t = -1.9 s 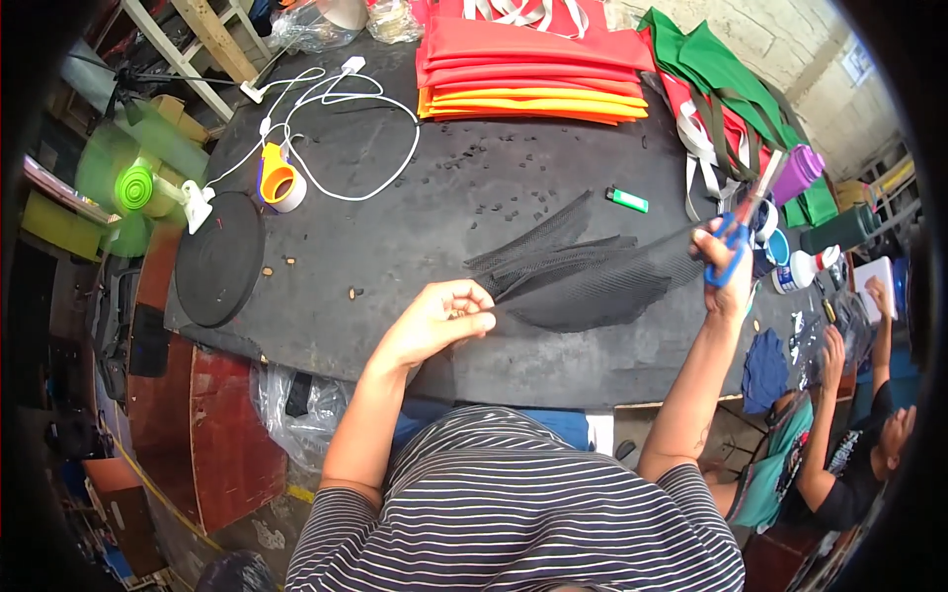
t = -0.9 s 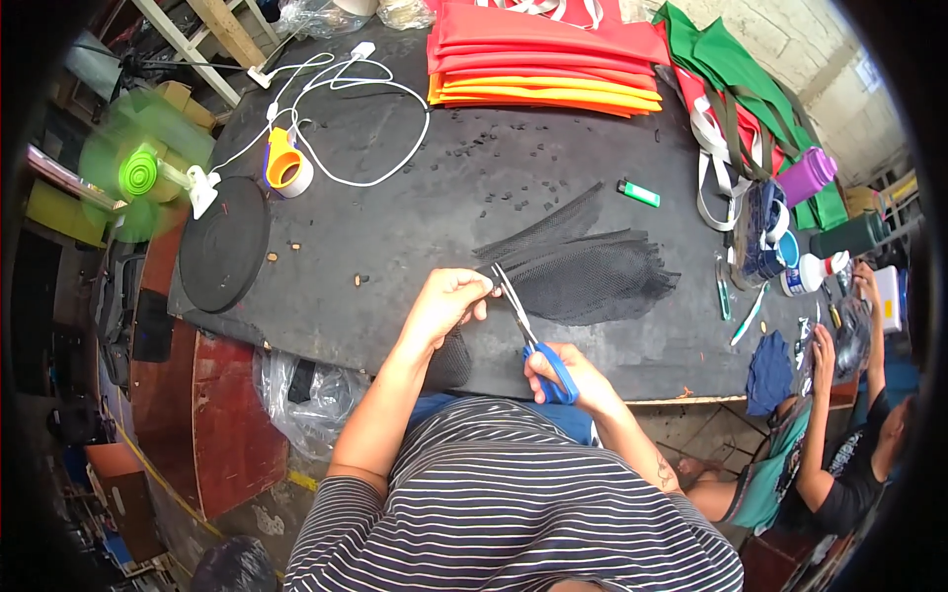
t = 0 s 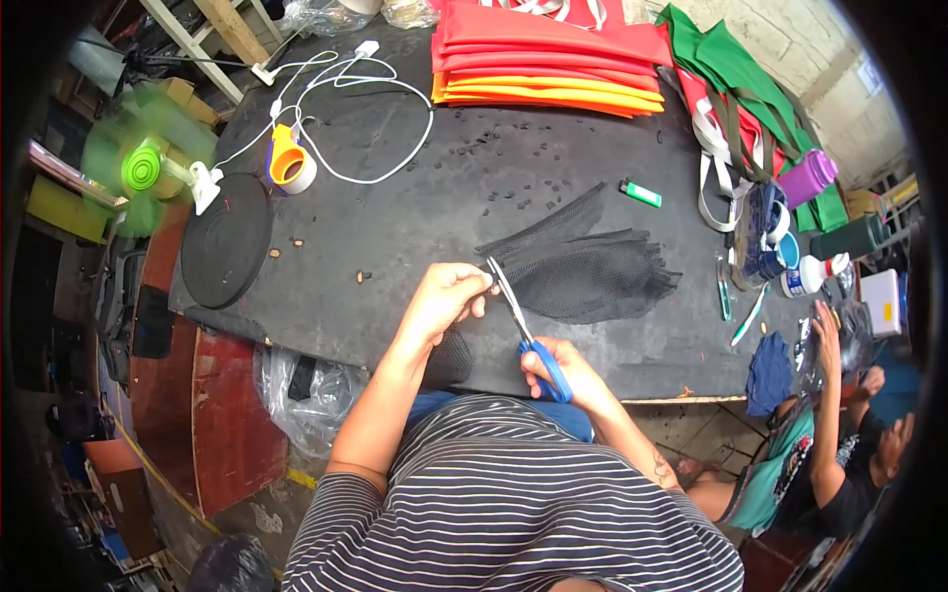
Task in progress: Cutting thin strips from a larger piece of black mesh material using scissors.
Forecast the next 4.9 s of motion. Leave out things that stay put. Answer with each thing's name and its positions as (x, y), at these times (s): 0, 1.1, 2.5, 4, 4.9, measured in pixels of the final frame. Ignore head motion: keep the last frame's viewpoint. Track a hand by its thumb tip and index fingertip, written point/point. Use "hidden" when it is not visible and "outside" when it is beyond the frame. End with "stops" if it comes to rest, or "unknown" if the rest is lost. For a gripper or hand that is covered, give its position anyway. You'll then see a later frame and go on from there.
blue-handled scissors: (527, 336) (794, 245) (541, 348) (531, 338) (555, 309)
long black mesh strip: (462, 329) (586, 307) (474, 318) (468, 319) (480, 326)
left hand: (487, 278)/(496, 289) (503, 335)/(508, 346) (490, 273)/(493, 277) (482, 276)/(491, 279) (508, 285)/(513, 286)
right hand: (517, 356)/(526, 367) (743, 248)/(765, 225) (540, 365)/(541, 388) (523, 361)/(526, 373) (529, 339)/(540, 338)

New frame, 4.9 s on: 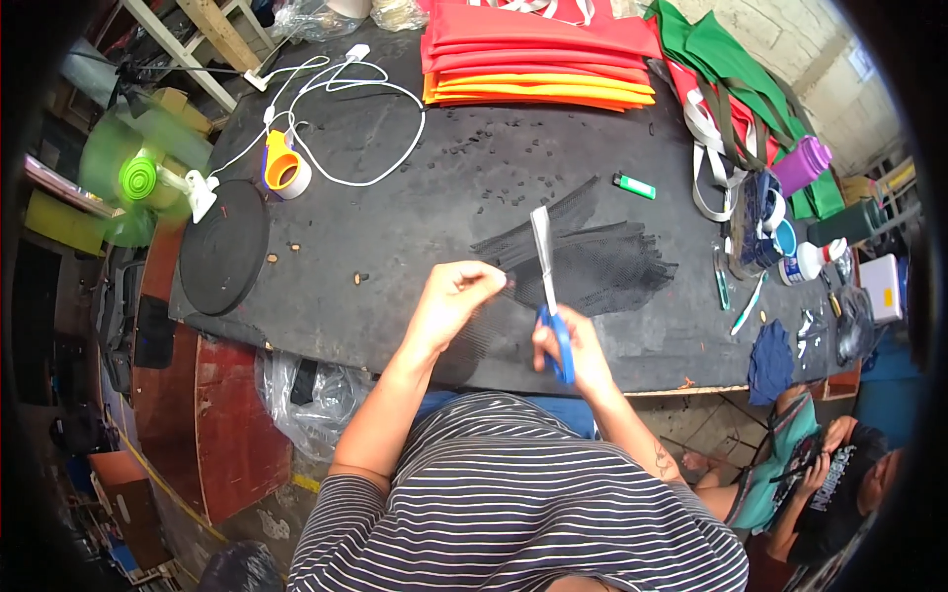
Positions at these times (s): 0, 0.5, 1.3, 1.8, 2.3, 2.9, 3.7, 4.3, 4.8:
blue-handled scissors: (551, 303) (766, 220) (542, 346) (521, 330) (523, 327) (520, 327) (773, 222) (609, 287) (526, 332)
long black mesh strip: (477, 323) (587, 285) (466, 317) (460, 321) (460, 322) (460, 322) (596, 288) (471, 306) (466, 323)
left hand: (503, 281)/(508, 282) (519, 343)/(522, 337) (480, 270)/(485, 277) (473, 275)/(481, 282) (475, 276)/(482, 283) (479, 274)/(483, 283) (515, 334)/(519, 330) (483, 279)/(485, 288) (484, 279)/(489, 287)
right hand: (526, 335)/(537, 333) (720, 214)/(734, 206) (547, 373)/(543, 379) (518, 351)/(526, 364) (512, 353)/(526, 363) (511, 352)/(522, 362) (731, 217)/(743, 202) (606, 315)/(598, 320) (522, 352)/(524, 369)

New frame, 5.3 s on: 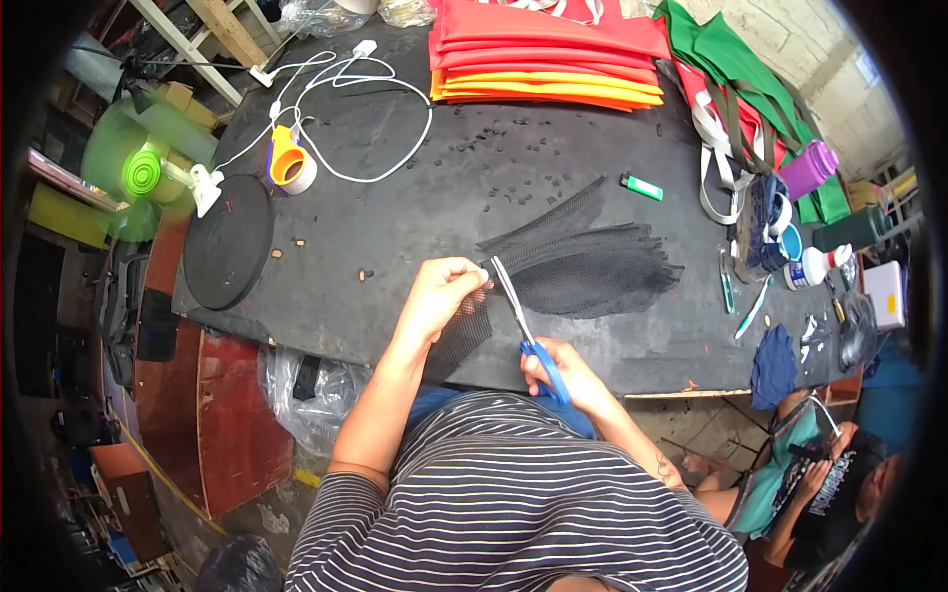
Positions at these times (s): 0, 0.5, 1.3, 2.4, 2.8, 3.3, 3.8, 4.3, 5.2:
blue-handled scissors: (527, 336) (525, 334) (699, 223) (538, 343) (527, 328) (559, 302) (770, 227) (762, 218) (554, 353)
long black mesh strip: (467, 323) (503, 310) (574, 284) (467, 321) (466, 322) (478, 324) (593, 297) (593, 300) (477, 321)
right hand: (518, 360)/(526, 371) (514, 357)/(524, 368) (640, 237)/(658, 223) (541, 367)/(542, 380) (523, 350)/(532, 365) (525, 345)/(542, 329) (719, 228)/(736, 214) (724, 216)/(736, 205) (557, 375)/(558, 383)

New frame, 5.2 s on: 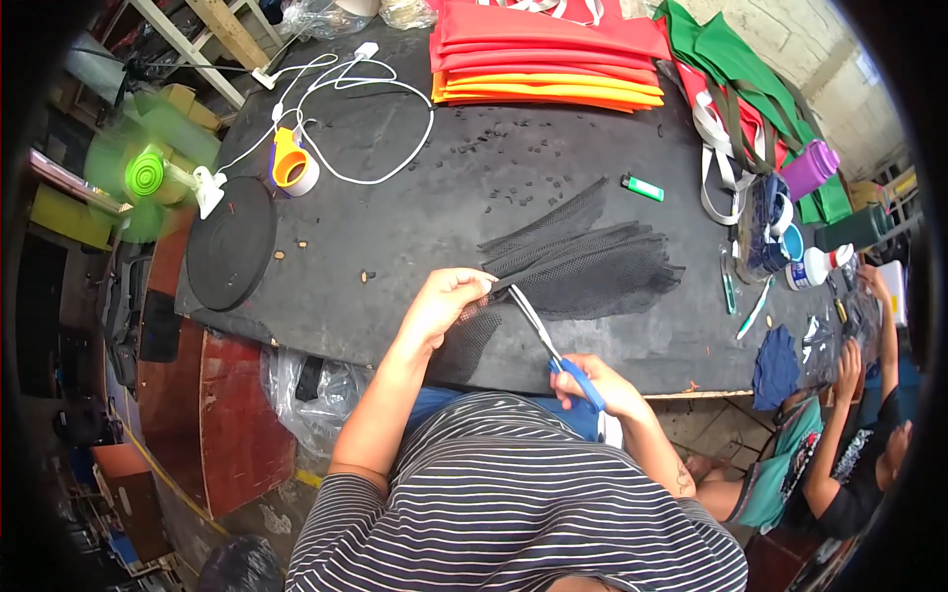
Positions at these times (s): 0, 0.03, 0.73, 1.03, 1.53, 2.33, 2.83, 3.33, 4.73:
blue-handled scissors: (554, 354) (554, 354) (540, 338) (546, 334) (545, 331) (533, 328) (585, 281) (799, 240) (540, 349)
long black mesh strip: (477, 323) (477, 323) (471, 325) (471, 322) (470, 318) (471, 328) (513, 327) (595, 293) (470, 327)
left hand: (486, 285)/(496, 282) (485, 285)/(496, 282) (486, 283)/(499, 287) (476, 273)/(490, 293) (463, 254)/(479, 264) (485, 276)/(493, 280) (540, 294)/(531, 282) (501, 339)/(515, 336) (486, 284)/(496, 296)
right hand: (557, 375)/(558, 383) (552, 379)/(555, 388) (529, 361)/(540, 371) (533, 361)/(545, 369) (531, 365)/(550, 355) (521, 357)/(536, 360) (532, 316)/(554, 294) (758, 235)/(772, 221) (536, 367)/(539, 384)

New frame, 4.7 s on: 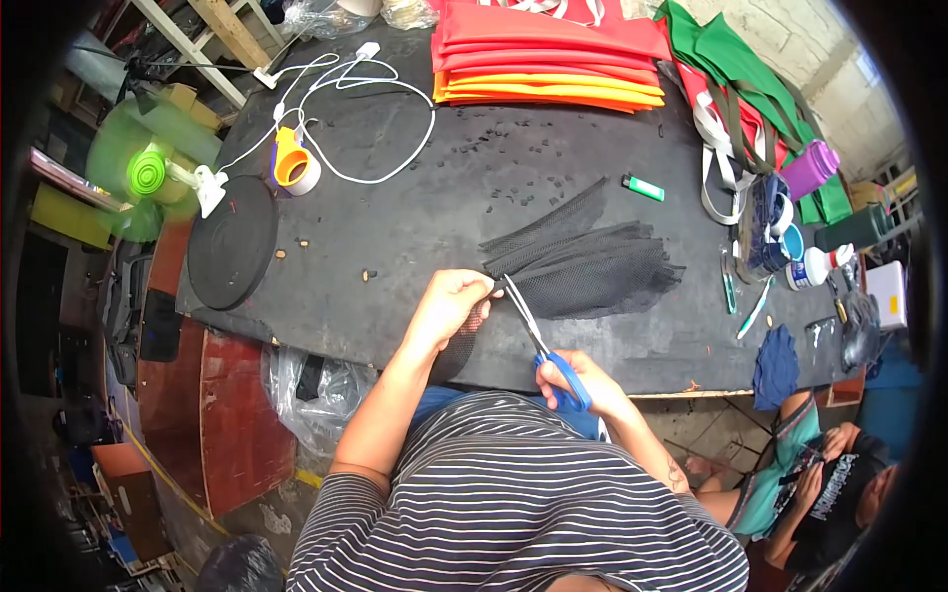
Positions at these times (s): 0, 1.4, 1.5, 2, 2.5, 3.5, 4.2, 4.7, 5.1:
blue-handled scissors: (542, 348) (575, 283) (554, 293) (607, 266) (562, 292) (537, 325) (775, 209) (713, 204) (543, 348)
long black mesh strip: (472, 326) (486, 318) (492, 325) (531, 318) (504, 333) (478, 322) (587, 289) (507, 290) (470, 318)
left hand: (488, 283)/(498, 295) (494, 265)/(497, 274) (506, 260)/(511, 265) (522, 268)/(537, 296) (527, 289)/(526, 289) (497, 269)/(499, 272) (526, 317)/(523, 320) (498, 287)/(498, 284) (487, 276)/(490, 285)
right hand: (538, 366)/(541, 383) (525, 329)/(546, 302) (503, 341)/(529, 308) (561, 309)/(581, 283) (525, 328)/(540, 310) (527, 356)/(538, 354) (730, 207)/(747, 193) (687, 204)/(706, 220) (546, 371)/(545, 382)

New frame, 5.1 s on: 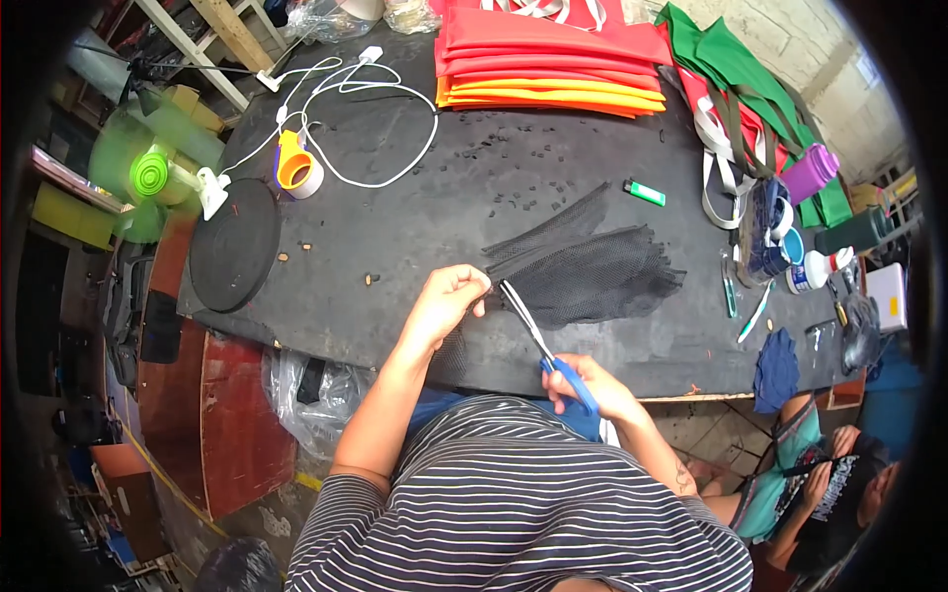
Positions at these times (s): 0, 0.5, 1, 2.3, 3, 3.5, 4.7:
blue-handled scissors: (545, 352) (534, 337) (537, 337) (534, 336) (781, 220) (574, 329) (533, 340)
long black mesh strip: (472, 323) (469, 325) (463, 330) (473, 329) (594, 297) (476, 318) (466, 331)
left hand: (489, 281)/(492, 289) (483, 283)/(496, 289) (485, 282)/(496, 290) (492, 285)/(498, 289) (514, 339)/(514, 335) (484, 280)/(487, 287) (482, 285)/(486, 293)
right hand: (548, 375)/(547, 386) (533, 357)/(535, 371) (528, 360)/(540, 367) (523, 366)/(537, 373) (738, 224)/(749, 207) (574, 360)/(569, 365) (523, 366)/(539, 374)

